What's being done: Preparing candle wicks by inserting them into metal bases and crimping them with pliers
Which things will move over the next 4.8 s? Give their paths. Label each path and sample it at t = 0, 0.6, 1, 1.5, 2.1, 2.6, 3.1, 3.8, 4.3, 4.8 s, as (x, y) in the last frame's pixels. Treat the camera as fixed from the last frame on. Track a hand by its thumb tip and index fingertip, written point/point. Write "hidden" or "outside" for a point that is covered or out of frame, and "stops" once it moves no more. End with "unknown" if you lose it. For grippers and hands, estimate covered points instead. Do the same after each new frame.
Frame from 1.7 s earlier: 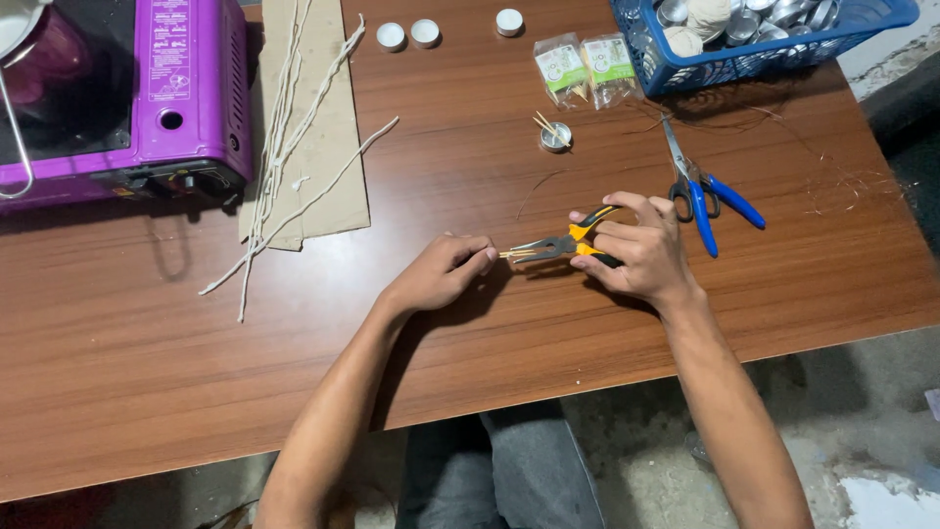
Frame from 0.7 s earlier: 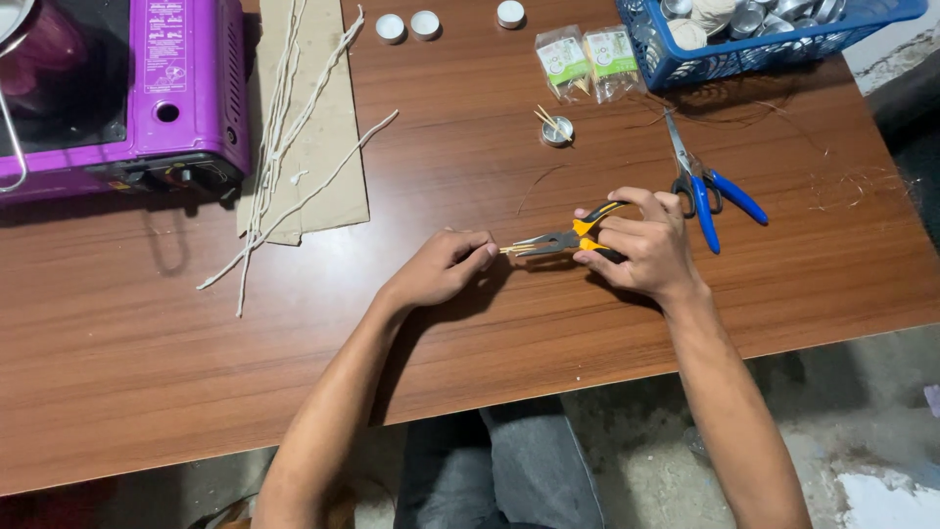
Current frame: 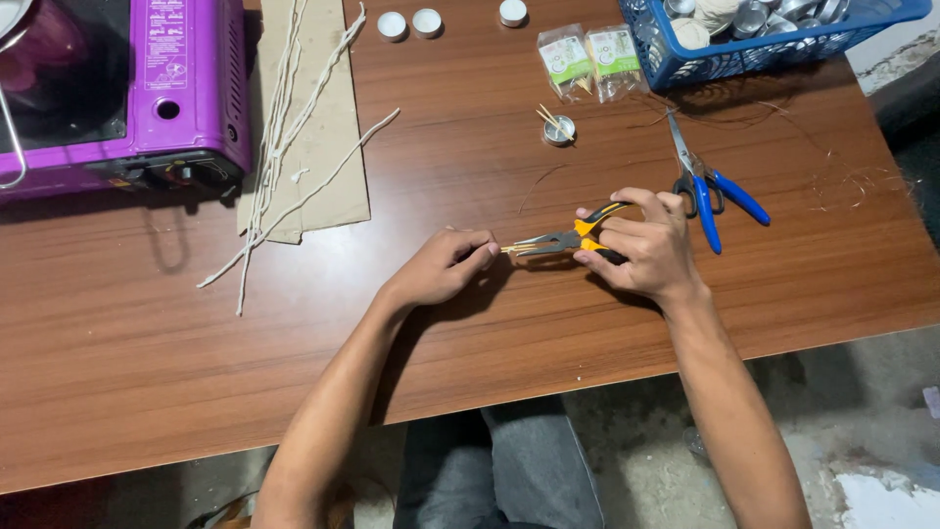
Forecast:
yellow and black needle-nose pliers: (577, 240) (576, 240) (576, 240) (576, 240) (579, 234) (604, 205) (556, 276) (547, 271) stops
pair of toothpicks tied with wire: (513, 248) (513, 248) (512, 247) (510, 246) (509, 242) (507, 234) stops
right hand: (576, 250)/(609, 252) (572, 250)/(608, 254) (575, 253)/(608, 255) (571, 253)/(609, 258) (572, 245)/(609, 247) (626, 221)/(621, 258) (571, 283)/(590, 315) (556, 275)/(574, 307) stops

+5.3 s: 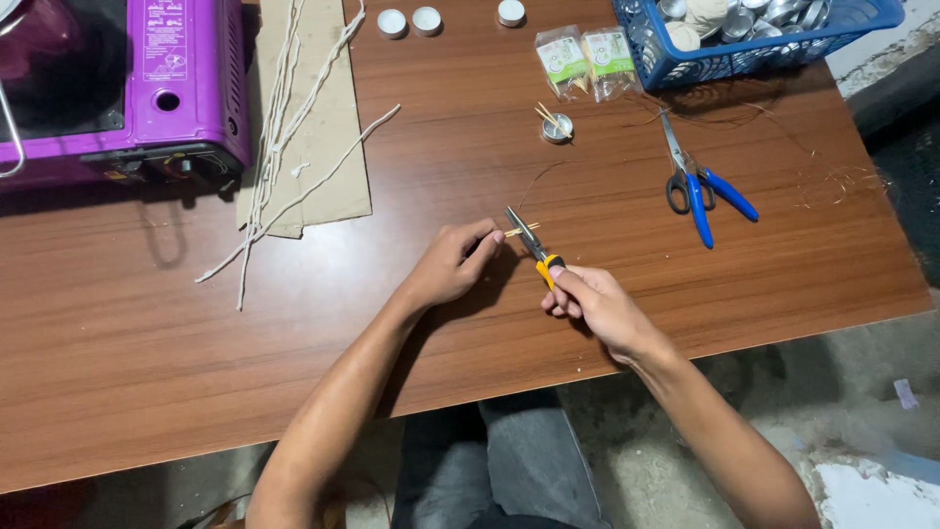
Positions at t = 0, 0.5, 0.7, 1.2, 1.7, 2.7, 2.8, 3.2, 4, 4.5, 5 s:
yellow and black needle-nose pliers: (545, 262) (548, 264) (544, 260) (543, 259) (544, 259) (535, 257) (537, 257) (535, 257) (625, 216) (588, 209) (577, 224)
pair of toothpicks tied with wire: (515, 232) (519, 232) (518, 227) (517, 226) (520, 224) (517, 228) (517, 229) (516, 227) (499, 213) (495, 219) (505, 229)
left hand: (499, 236)/(494, 254) (503, 237)/(499, 254) (502, 232)/(500, 249) (500, 229)/(497, 248) (508, 225)/(502, 249) (503, 232)/(496, 252) (502, 232)/(495, 252) (502, 229)/(499, 250) (479, 217)/(477, 239) (477, 220)/(473, 240) (490, 230)/(482, 248)
right hand: (555, 269)/(564, 304) (548, 276)/(555, 261) (532, 288)/(529, 289) (539, 298)/(533, 288) (537, 297)/(533, 287) (535, 298)/(517, 283) (535, 297)/(519, 285) (534, 297)/(516, 281) (626, 255)/(591, 222) (610, 222)/(589, 174) (598, 232)/(574, 196)

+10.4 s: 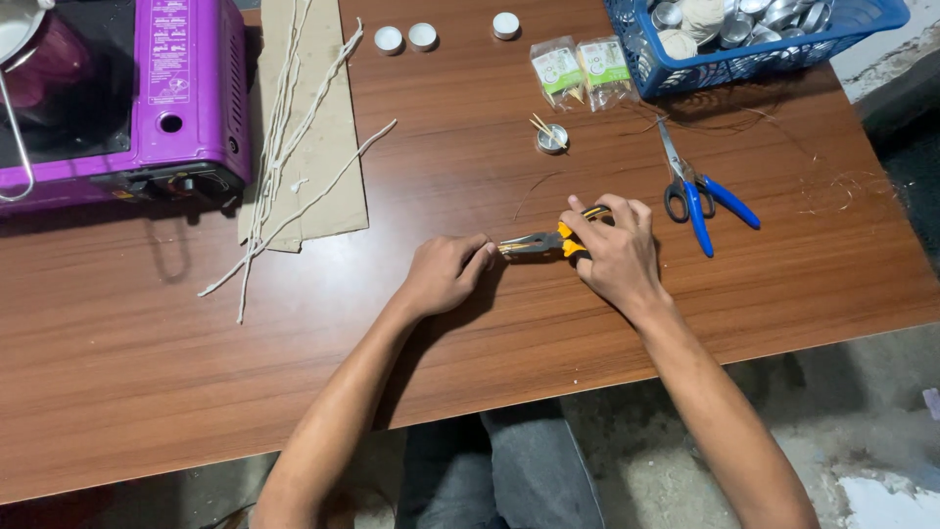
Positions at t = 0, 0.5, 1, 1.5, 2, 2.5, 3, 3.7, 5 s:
yellow and black needle-nose pliers: (564, 240) (564, 241) (564, 241) (563, 241) (573, 232) (617, 234) (542, 289) (529, 279) (526, 276)
right hand: (581, 244)/(565, 219) (583, 249)/(565, 219) (583, 249)/(566, 222) (583, 247)/(566, 219) (591, 239)/(574, 210) (617, 282)/(594, 239) (554, 334)/(516, 297) (536, 319)/(509, 297) (517, 309)/(515, 303)

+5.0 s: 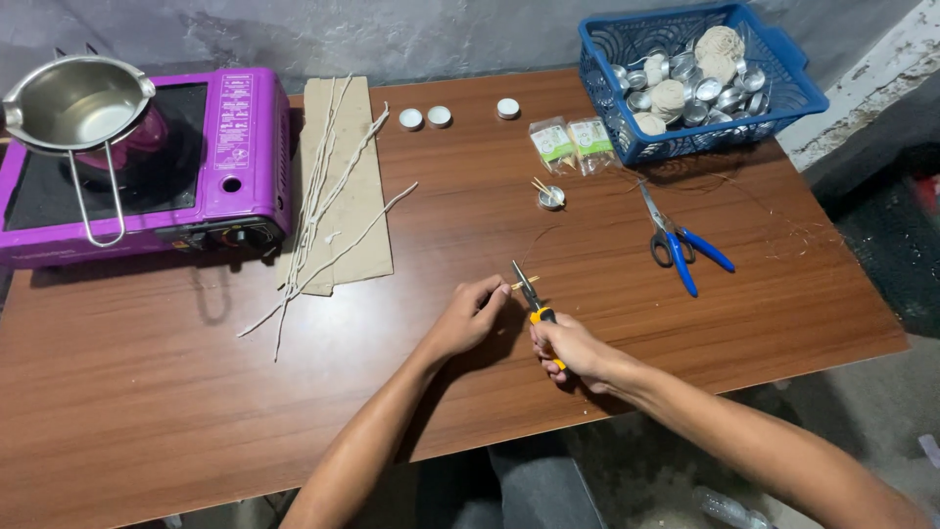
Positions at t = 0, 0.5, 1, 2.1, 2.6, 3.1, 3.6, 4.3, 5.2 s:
yellow and black needle-nose pliers: (539, 314) (536, 309) (533, 307) (530, 306) (531, 304) (528, 309) (639, 242) (637, 225) (638, 226)
pair of toothpicks tied with wire: (521, 282) (516, 279) (517, 283) (500, 263) (503, 265) (493, 259) (467, 245) (467, 245) (486, 257)
left hand: (506, 287)/(504, 306) (501, 281)/(494, 304) (505, 284)/(498, 308) (484, 270)/(485, 291) (487, 271)/(489, 290) (474, 266)/(476, 287) (451, 255)/(457, 280) (451, 250)/(451, 276) (468, 263)/(463, 288)
right hand: (532, 344)/(530, 339) (535, 335)/(519, 334) (535, 336)/(519, 334) (534, 336)/(514, 328) (531, 334)/(523, 327) (532, 339)/(517, 328) (622, 257)/(642, 239) (617, 231)/(652, 211) (693, 106)/(696, 113)

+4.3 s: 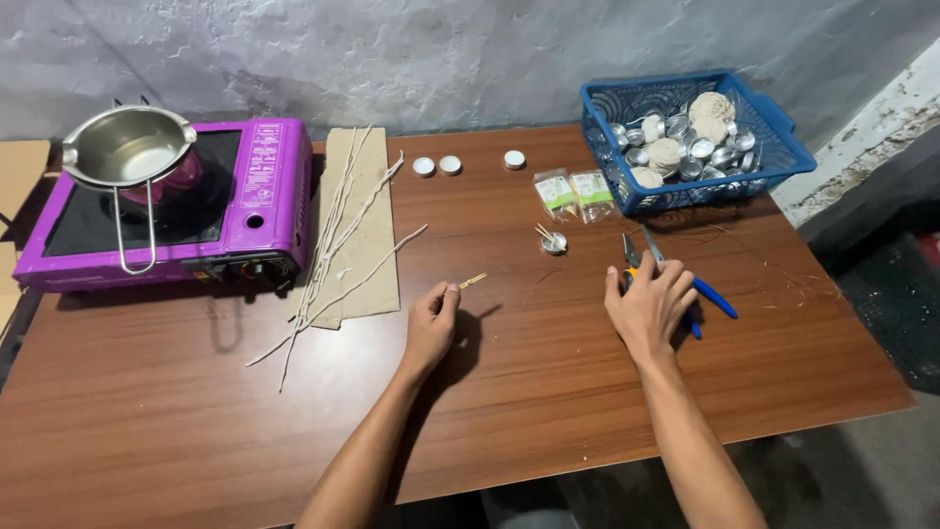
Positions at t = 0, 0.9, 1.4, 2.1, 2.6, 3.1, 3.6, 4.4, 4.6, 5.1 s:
pair of toothpicks tied with wire: (470, 282) (488, 295) (487, 296) (480, 290) (475, 288) (479, 289) (490, 298) (527, 235) stops
empty aluminum tealight cup: hidden hidden hidden (659, 189) (534, 250) (528, 244) stops
left hand: (454, 287)/(454, 312) (471, 300)/(464, 323) (470, 302)/(468, 324) (464, 296)/(460, 320) (460, 291)/(458, 315) (463, 293)/(462, 315) (473, 298)/(466, 324) (472, 299)/(475, 314) stops
right hand: (615, 274)/(648, 256) (686, 161)/(690, 166) (687, 155)/(715, 179) (654, 196)/(683, 181) (524, 269)/(525, 260) (526, 253)/(524, 248) (503, 298)/(498, 294) (541, 256)/(544, 255) stops

